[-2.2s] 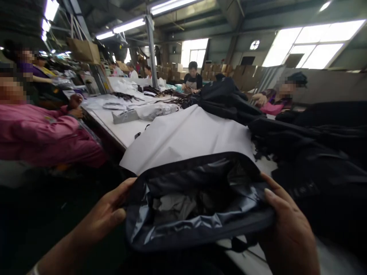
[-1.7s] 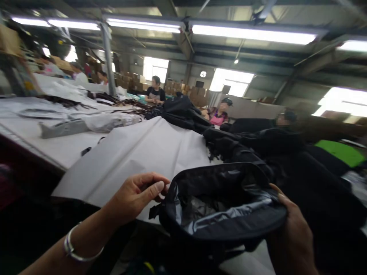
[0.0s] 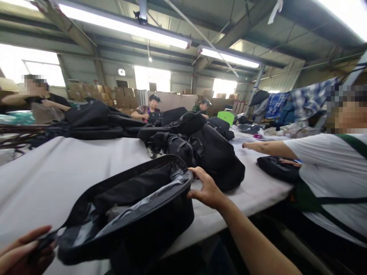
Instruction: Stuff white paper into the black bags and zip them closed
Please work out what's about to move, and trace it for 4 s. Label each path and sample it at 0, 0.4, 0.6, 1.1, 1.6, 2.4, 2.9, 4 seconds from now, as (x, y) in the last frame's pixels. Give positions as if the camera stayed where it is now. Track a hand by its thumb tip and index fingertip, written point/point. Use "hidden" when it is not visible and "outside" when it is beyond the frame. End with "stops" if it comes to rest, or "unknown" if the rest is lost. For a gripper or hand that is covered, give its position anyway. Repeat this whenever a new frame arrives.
crumpled white paper: (119, 213) (126, 215) (126, 216) hidden hidden hidden hidden hidden
black zippered bag with gray lining: (135, 218) (144, 218) (143, 219) (147, 222) (131, 228) (120, 237) (123, 239) (119, 236)
right hand: (185, 196)/(186, 172) (184, 185)/(187, 151) (187, 183)/(187, 152) (182, 173)/(183, 170) (77, 266)/(69, 254) (72, 248)/(79, 241) (58, 259)/(84, 239) (127, 170)/(136, 174)

